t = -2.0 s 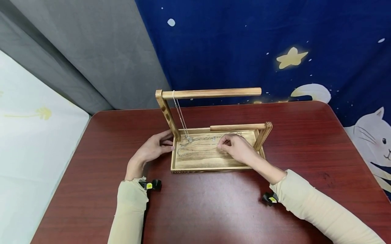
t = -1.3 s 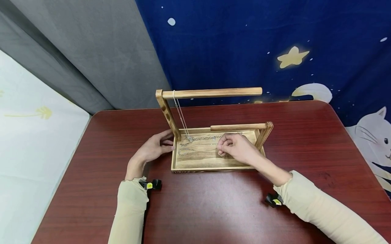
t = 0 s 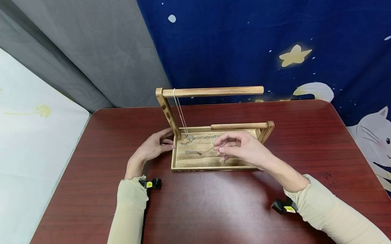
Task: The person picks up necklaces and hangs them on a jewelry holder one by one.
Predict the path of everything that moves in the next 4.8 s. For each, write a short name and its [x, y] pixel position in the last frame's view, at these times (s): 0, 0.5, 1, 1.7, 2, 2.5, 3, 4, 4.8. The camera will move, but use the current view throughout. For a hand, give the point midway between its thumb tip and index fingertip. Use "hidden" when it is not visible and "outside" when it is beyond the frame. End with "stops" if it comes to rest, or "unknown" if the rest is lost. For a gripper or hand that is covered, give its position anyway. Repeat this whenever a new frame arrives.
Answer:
dark silver chain necklace with small pendant: [208, 151] [207, 150] [212, 149] [225, 147] [228, 146] [241, 144] [244, 137] [276, 128] [286, 120]
right hand: [213, 148] [213, 146] [218, 143] [228, 138] [232, 134] [243, 131] [252, 125] [286, 114] [299, 103]

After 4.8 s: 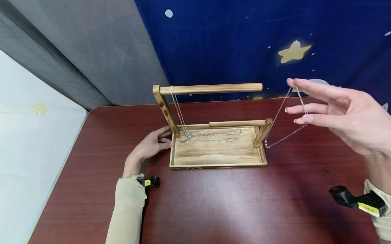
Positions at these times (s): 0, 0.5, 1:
dark silver chain necklace with small pendant: [285, 117] [284, 110] [274, 104]
right hand: [298, 100] [293, 91] [277, 83]

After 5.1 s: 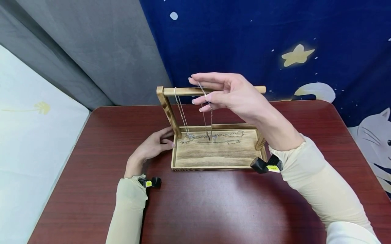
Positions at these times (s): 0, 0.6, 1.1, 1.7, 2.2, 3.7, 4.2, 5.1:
dark silver chain necklace with small pendant: [207, 112] [195, 113] stops
right hand: [194, 88] [183, 91] [178, 96] [181, 102] [191, 103] [216, 114] [222, 121] [229, 133]

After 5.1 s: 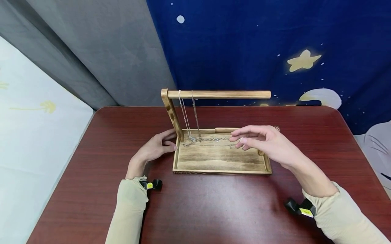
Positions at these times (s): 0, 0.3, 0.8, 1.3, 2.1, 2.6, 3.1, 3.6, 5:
right hand: [233, 137] [233, 140] [232, 143] [232, 144] [230, 144] [228, 143] [226, 143] [226, 144] [221, 147]

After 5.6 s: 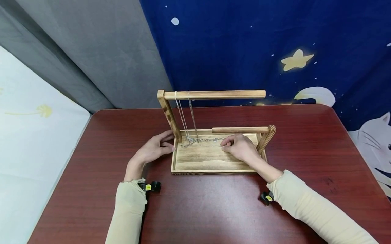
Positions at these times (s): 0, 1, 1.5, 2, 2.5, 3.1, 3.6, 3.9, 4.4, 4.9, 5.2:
very thin silver necklace with extender chain: [210, 146] [212, 147] [212, 148] [213, 147] [213, 146] [214, 147] [216, 150] [217, 151] [219, 149] [227, 145] [229, 142]
right hand: [219, 148] [219, 150] [221, 147] [220, 144] [219, 142] [217, 146] [218, 150] [221, 147] [223, 145] [227, 139] [230, 136]

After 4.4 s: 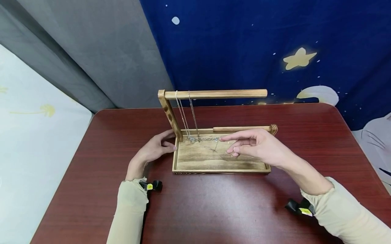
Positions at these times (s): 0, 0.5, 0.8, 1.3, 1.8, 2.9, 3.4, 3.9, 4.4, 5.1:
very thin silver necklace with extender chain: [220, 149] [228, 145] [230, 142] [240, 141] [251, 138] [286, 137] [293, 132] [292, 121] [288, 112] [270, 109]
right hand: [224, 145] [228, 139] [231, 136] [241, 134] [256, 128] [295, 123] [308, 114] [304, 103] [295, 93] [273, 85]

